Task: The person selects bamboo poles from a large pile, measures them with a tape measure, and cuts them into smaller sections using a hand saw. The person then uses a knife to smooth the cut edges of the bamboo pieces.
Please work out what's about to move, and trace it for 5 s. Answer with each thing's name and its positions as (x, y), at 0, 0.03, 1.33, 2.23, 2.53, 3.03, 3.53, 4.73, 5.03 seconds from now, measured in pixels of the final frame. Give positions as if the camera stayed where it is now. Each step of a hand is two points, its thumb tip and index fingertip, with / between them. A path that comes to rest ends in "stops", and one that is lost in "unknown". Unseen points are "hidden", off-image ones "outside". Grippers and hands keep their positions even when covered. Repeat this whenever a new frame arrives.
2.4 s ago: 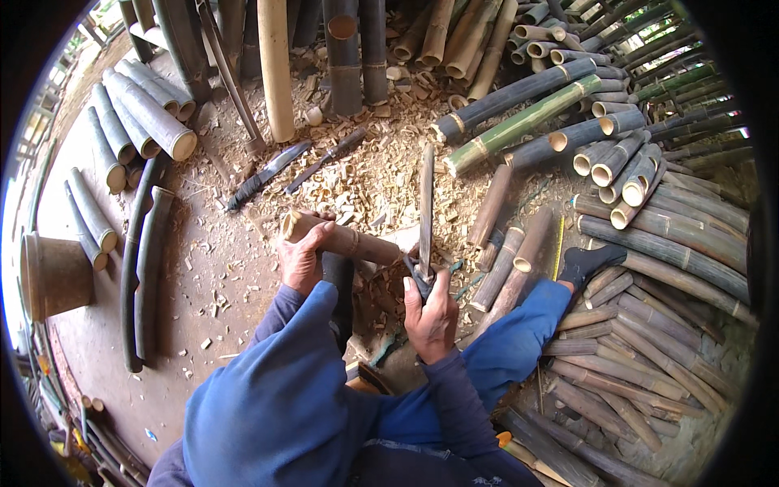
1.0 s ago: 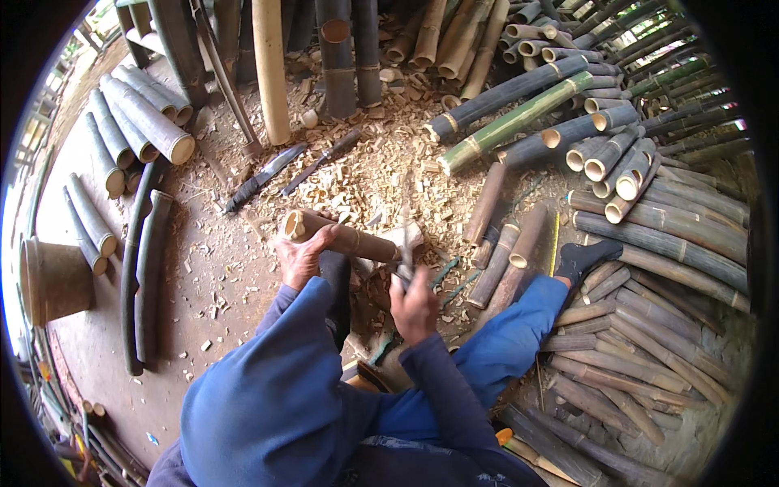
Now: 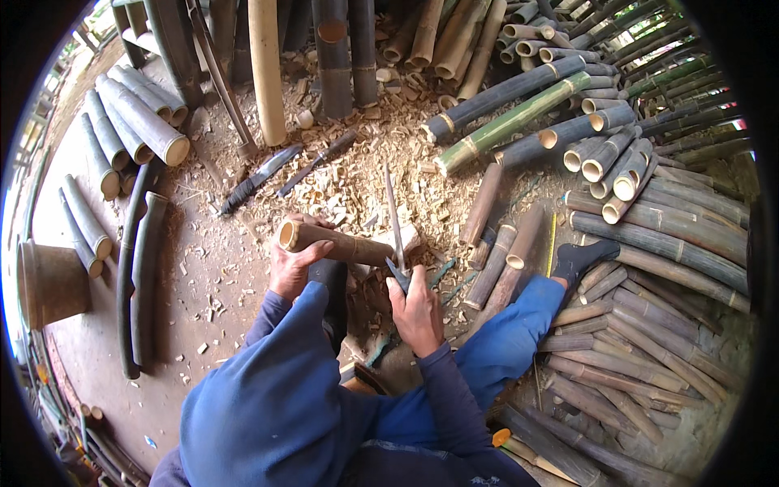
long knife with black handle: (397, 237) (399, 231) (402, 265) (402, 229) (398, 257) (421, 250) (397, 249) (397, 242) (403, 264)
short brown bamboo tube: (337, 245) (336, 247) (306, 229) (291, 210) stops
short brown bamboo tube: (482, 205) (482, 205) (482, 205) (392, 224) (339, 241) (343, 237) (344, 235) (336, 240) (346, 238)
left hand: (331, 245)/(316, 224) (330, 247)/(316, 226) (273, 230)/(274, 226) (346, 225)/(345, 206) (315, 214)/(310, 207) (323, 217)/(311, 212) (335, 221)/(319, 212) (325, 232)/(311, 217) (335, 230)/(320, 217)
right hand: (394, 280)/(409, 280) (395, 280)/(410, 280) (401, 291)/(409, 297) (405, 264)/(424, 249) (392, 300)/(411, 288) (404, 298)/(420, 282) (397, 286)/(411, 276) (395, 291)/(410, 288) (396, 284)/(410, 278)

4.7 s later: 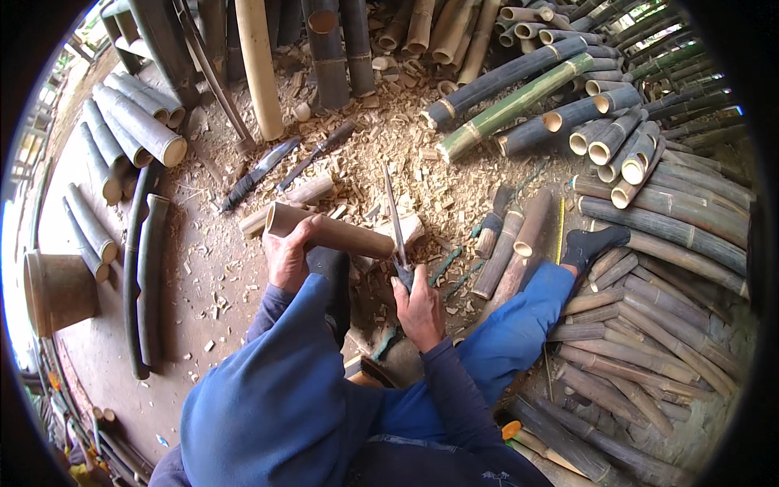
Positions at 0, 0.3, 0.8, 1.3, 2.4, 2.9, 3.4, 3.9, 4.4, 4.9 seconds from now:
long knife with black handle: (397, 231) (404, 254) (401, 235) (394, 228) (405, 249) (406, 239) (398, 235) (404, 215) (431, 215) (411, 249)
short brown bamboo tube: (331, 233) (341, 230) (337, 237) (322, 239) (337, 232) (339, 233) (333, 237) (334, 232) (336, 242) (342, 250)
left hand: (321, 225)/(307, 210) (332, 222)/(316, 210) (332, 238)/(315, 215) (311, 225)/(298, 212) (325, 224)/(308, 211) (328, 235)/(311, 213) (330, 231)/(309, 214) (325, 229)/(304, 212) (324, 251)/(308, 226) (325, 279)/(320, 244)
right hand: (396, 282)/(412, 278) (397, 275)/(412, 268) (402, 277)/(417, 273) (395, 282)/(413, 278) (399, 274)/(416, 271) (400, 274)/(416, 269) (398, 276)/(415, 270) (399, 274)/(417, 270) (407, 271)/(422, 265) (403, 281)/(418, 275)

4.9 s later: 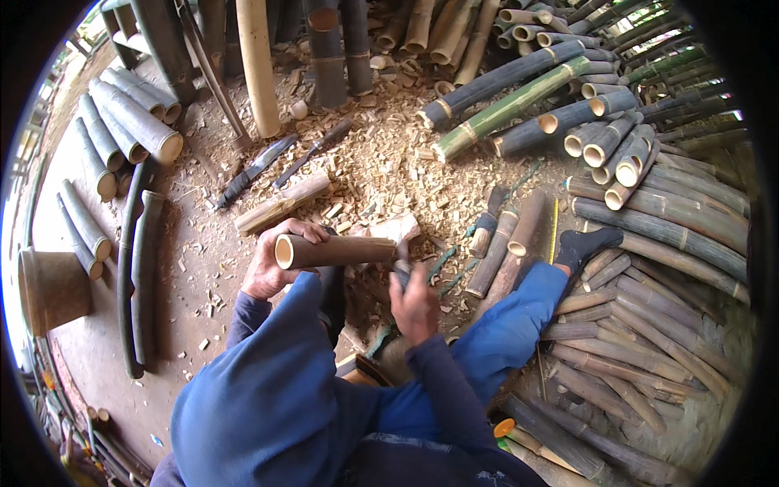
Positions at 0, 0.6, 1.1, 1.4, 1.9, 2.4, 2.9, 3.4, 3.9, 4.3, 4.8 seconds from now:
long knife with black handle: (403, 250) (389, 248) (396, 242) (396, 242) (417, 243) (389, 230) (384, 233) (390, 215) (397, 214) (396, 216) (412, 230)
short brown bamboo tube: (336, 251) (334, 258) (328, 208) (323, 199) (310, 211) (326, 230) (331, 233) (323, 235) (325, 237) (324, 240) (328, 245)
left hand: (318, 280)/(314, 244) (322, 270)/(315, 237) (322, 222)/(324, 186) (350, 195)/(342, 169) (284, 196)/(272, 181) (305, 205)/(294, 203) (325, 209)/(309, 203) (320, 220)/(306, 210) (316, 227)/(301, 215) (325, 236)/(308, 220) (321, 250)/(308, 225)
right hand: (395, 281)/(410, 275) (392, 276)/(404, 278) (387, 282)/(398, 288) (386, 284)/(397, 288) (403, 282)/(414, 280) (387, 276)/(402, 266) (391, 269)/(407, 262) (390, 267)/(408, 264) (388, 272)/(407, 266) (387, 273)/(405, 268) (397, 278)/(414, 269)

